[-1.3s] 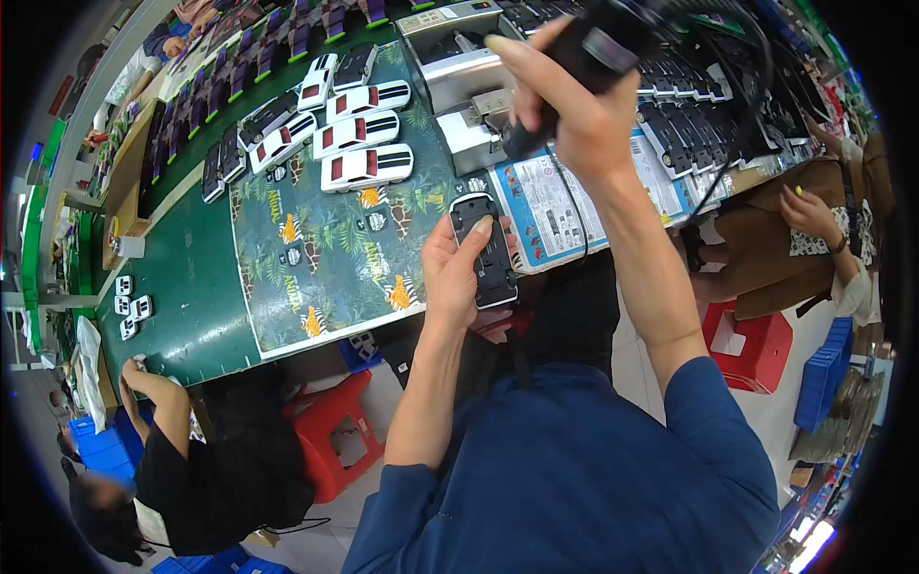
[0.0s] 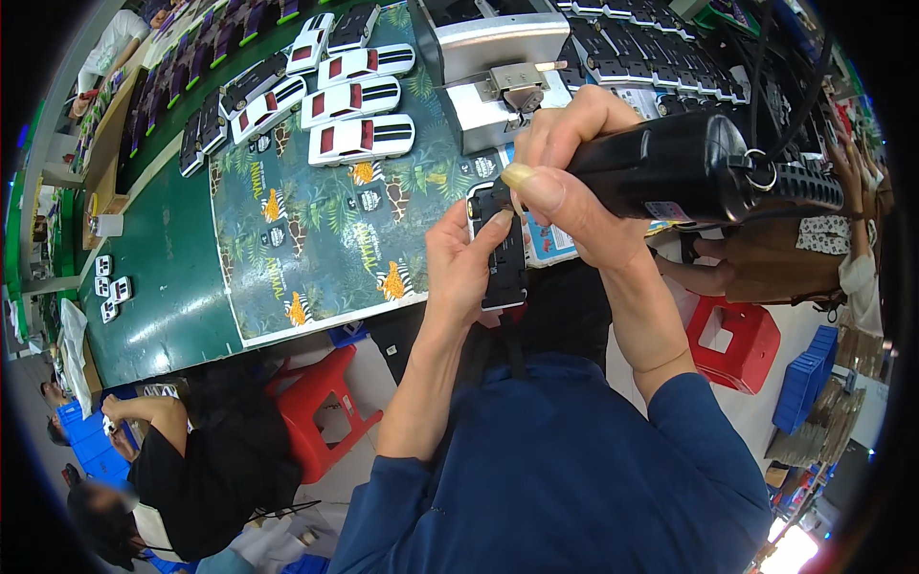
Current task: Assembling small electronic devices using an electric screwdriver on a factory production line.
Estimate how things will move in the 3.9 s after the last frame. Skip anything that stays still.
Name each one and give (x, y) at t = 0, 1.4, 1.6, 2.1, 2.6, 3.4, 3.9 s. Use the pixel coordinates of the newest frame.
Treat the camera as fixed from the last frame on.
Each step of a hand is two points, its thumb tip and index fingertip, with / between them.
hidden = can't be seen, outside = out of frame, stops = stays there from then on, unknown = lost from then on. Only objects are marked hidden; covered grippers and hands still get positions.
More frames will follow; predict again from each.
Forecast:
black electric screwdriver: (653, 169) (651, 51) (627, 34) (690, 265) (628, 265) (688, 314) (681, 270)
white toy car with black chassis: (497, 247) (478, 265) (474, 257) (464, 254) (461, 247) (458, 256) (289, 255)
left hand: (508, 215)/(507, 206) (480, 254)/(473, 200) (470, 243)/(461, 195) (475, 243)/(453, 185) (473, 237)/(457, 193) (416, 198)/(454, 174) (349, 259)/(315, 200)
right hand: (508, 173)/(552, 164) (557, 20)/(573, 34) (520, 4)/(542, 30) (627, 257)/(626, 243) (506, 291)/(544, 275) (637, 339)/(643, 294) (683, 268)/(678, 241)

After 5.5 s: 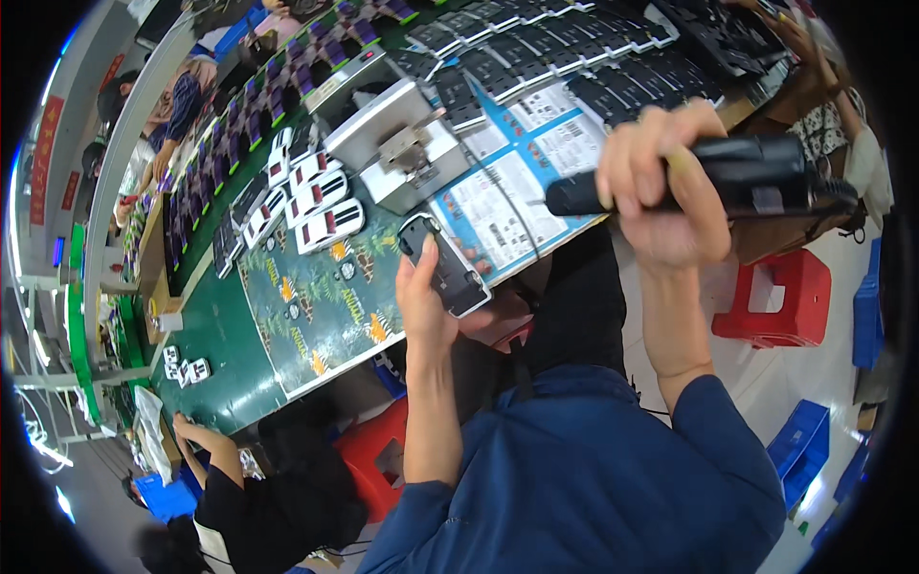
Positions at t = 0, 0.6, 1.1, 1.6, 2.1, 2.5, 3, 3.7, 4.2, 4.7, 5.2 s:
black electric screwdriver: (696, 177) (379, 92) (426, 149) (416, 184) (436, 189) (436, 120) (365, 90) (475, 246) (473, 269) (485, 262) (562, 176)
white toy car with black chassis: (444, 265) (425, 276) (427, 279) (425, 286) (427, 286) (417, 278) (414, 274) (415, 273) (412, 271) (410, 276) (311, 302)
left hand: (436, 241)/(441, 233) (432, 252)/(435, 243) (443, 251)/(443, 239) (444, 256)/(439, 240) (446, 255)/(442, 240) (429, 258)/(423, 238) (434, 270)/(413, 240) (431, 262)/(411, 234) (419, 260)/(412, 238) (389, 252)/(404, 233) (353, 325)/(312, 279)
right hand: (679, 162)/(662, 147) (315, 132)/(340, 127) (360, 173)/(368, 169) (346, 231)/(368, 219) (354, 231)/(380, 219) (356, 139)/(379, 129) (313, 124)/(344, 135) (402, 280)/(429, 267) (397, 319)/(421, 301) (419, 310)/(431, 283) (505, 182)/(519, 176)

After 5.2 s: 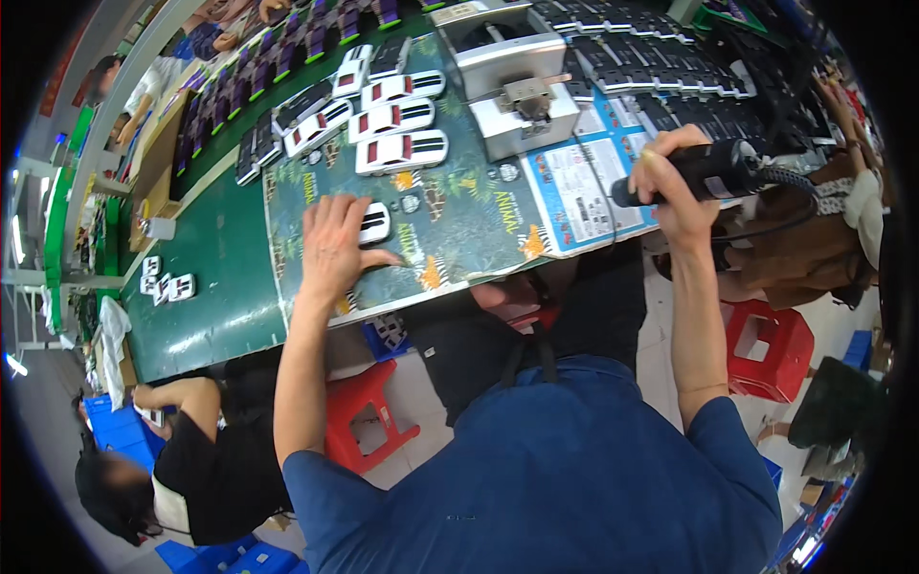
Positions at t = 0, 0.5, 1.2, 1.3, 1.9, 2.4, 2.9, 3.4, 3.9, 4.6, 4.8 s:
black electric screwdriver: (696, 174) (671, 163) (790, 231) (797, 232) (613, 46) (615, 56) (617, 114) (614, 135) (675, 100) (597, 55) (664, 157)
white toy car with black chassis: (352, 225) (200, 270) stops
white toy car with black chassis: hidden hidden (760, 162) (794, 181) (589, 201) (543, 206) (548, 212) (542, 215) (550, 211) (509, 217) (495, 221)
left hand: (395, 262)/(363, 199) (479, 221)/(482, 203) (664, 146)/(634, 120) (629, 158)/(609, 138) (521, 200)/(522, 194) (530, 201)/(525, 191) (546, 211)/(533, 192) (545, 212)/(532, 194) (512, 209)/(501, 183) (497, 221)/(475, 184) (501, 213)/(478, 180)
right hand: (647, 159)/(658, 159) (620, 163)/(637, 159) (753, 223)/(756, 216) (767, 214)/(765, 211) (534, 32)/(551, 44) (534, 50)/(549, 63) (524, 120)/(545, 118) (504, 158)/(541, 147) (585, 76)/(593, 86) (535, 55)/(544, 63) (602, 146)/(604, 152)

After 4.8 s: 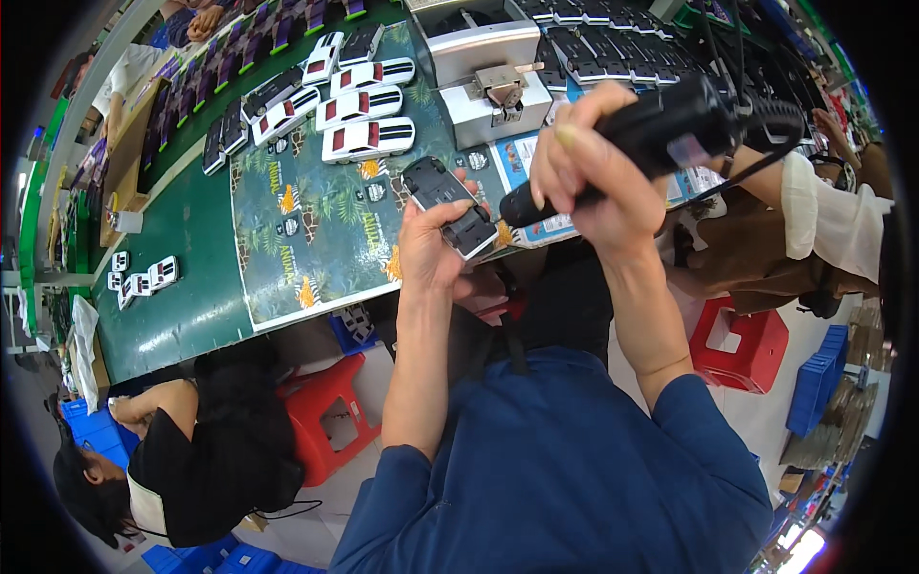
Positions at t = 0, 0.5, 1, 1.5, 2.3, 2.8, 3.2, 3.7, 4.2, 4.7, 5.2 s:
black electric screwdriver: (632, 143) (587, 178) (588, 187) (659, 194) (616, 187) (630, 195) (668, 210) (705, 231) (770, 270) (752, 208) (642, 136)
white toy car with black chassis: (141, 284) (141, 284) (141, 284) (141, 284) (122, 300) (83, 324) (83, 324) hidden hidden hidden hidden
white toy car with black chassis: (162, 273) (162, 273) (162, 273) (162, 273) (137, 294) (84, 328) (84, 328) hidden hidden hidden hidden
white toy car with black chassis: (449, 208) (450, 209) (451, 208) (435, 213) (178, 265) (127, 281) stops
white toy car with black chassis: hidden hidden hidden hidden hidden hidden hidden hidden (625, 130) (493, 204) (442, 208)
left hand: (464, 206)/(441, 174) (461, 209)/(447, 177) (461, 205)/(447, 176) (375, 184)/(430, 162) (237, 254)/(212, 232) (201, 261)/(177, 253) (295, 261)/(270, 247) (470, 252)/(470, 238) (637, 127)/(593, 103) (501, 162)/(505, 156) (429, 175)/(447, 173)
right hand: (566, 132)/(568, 139) (490, 204)/(521, 194) (488, 220)/(521, 207) (625, 192)/(625, 178) (609, 174)/(607, 170) (629, 174)/(626, 172) (675, 198)/(667, 191) (688, 238)/(690, 222) (726, 286)/(732, 262) (705, 203)/(714, 202) (583, 134)/(590, 144)

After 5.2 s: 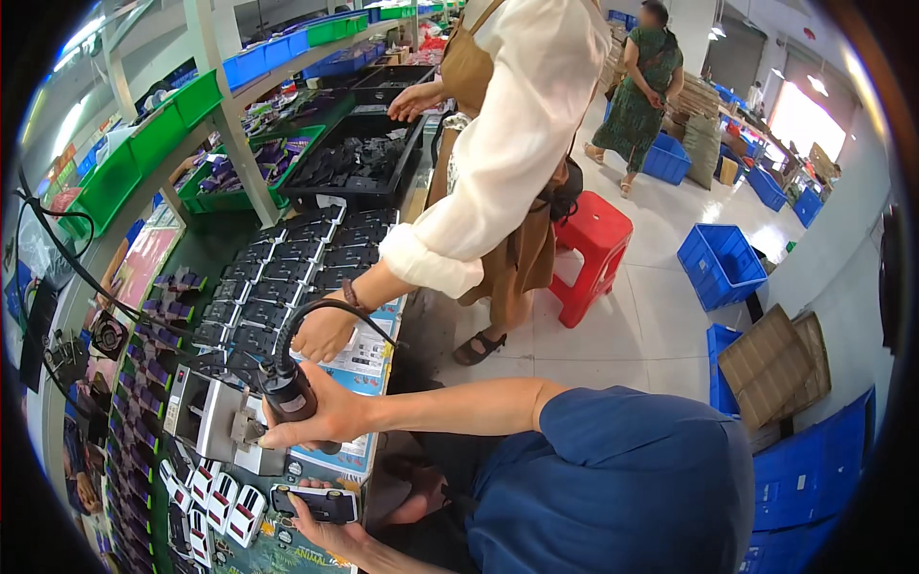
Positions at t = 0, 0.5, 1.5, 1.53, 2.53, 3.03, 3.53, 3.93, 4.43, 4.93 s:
black electric screwdriver: (290, 395) (255, 380) (205, 393) (203, 393) (255, 436) (258, 433) (229, 385) (206, 389) (272, 439) (298, 456)
white toy car with black chassis: (316, 504) (317, 493) (268, 507) (268, 506) (276, 521) (271, 521) (274, 522) (274, 522) (273, 532) (281, 531)
left hand: (287, 499)/(294, 484) (295, 493)/(297, 482) (315, 474)/(315, 466) (315, 474)/(315, 466) (314, 472)/(309, 464) (315, 470)/(309, 464) (307, 491)/(297, 483) (321, 492)/(291, 482) (313, 491)/(288, 488) (315, 489)/(294, 483)
right hand: (269, 446)/(283, 434) (230, 433)/(245, 423) (190, 439)/(199, 428) (189, 441)/(199, 429) (240, 483)/(246, 469) (244, 485)/(251, 470) (202, 416)/(208, 412) (186, 433)/(199, 424) (260, 471)/(266, 463) (290, 510)/(296, 492)

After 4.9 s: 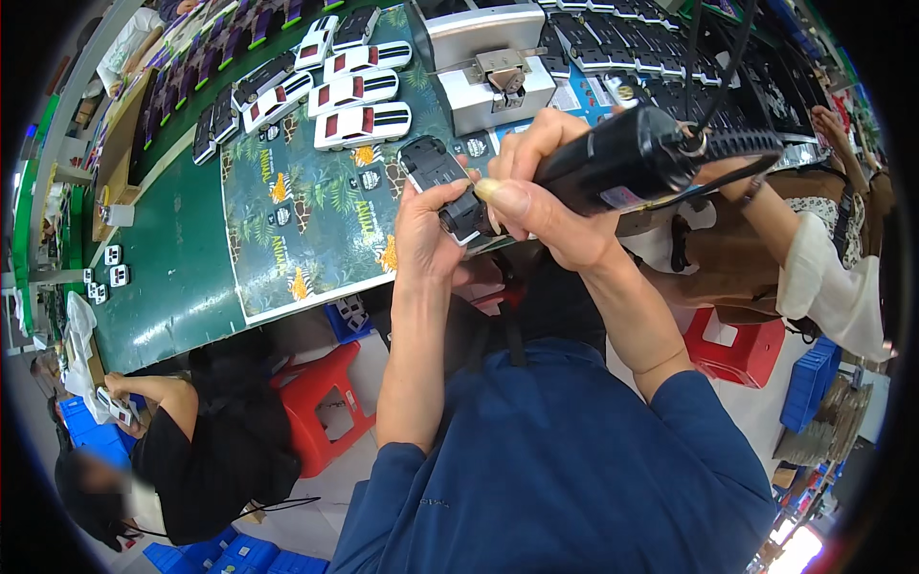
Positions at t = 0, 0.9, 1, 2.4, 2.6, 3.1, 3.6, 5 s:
black electric screwdriver: (596, 169) (667, 183) (662, 182) (784, 252) (793, 243) (611, 20) (574, 5) (587, 78)
white toy car with black chassis: (447, 191) (283, 211) (275, 219) (119, 275) stops
white toy car with black chassis: hidden hidden hidden (610, 126) (600, 153) (479, 197) (486, 193) (491, 206)
left hand: (463, 185)/(446, 157) (403, 188)/(358, 150) (385, 205)/(344, 160) (628, 130)/(582, 97) (612, 147)/(582, 123) (484, 172)/(486, 167) (494, 170)/(496, 165) (505, 184)/(501, 167)
right hand: (485, 186)/(520, 183) (684, 179)/(673, 158) (681, 177)/(671, 158) (769, 251)/(765, 231) (781, 237)/(775, 219) outside outside/(504, 13) (478, 94)/(511, 95)

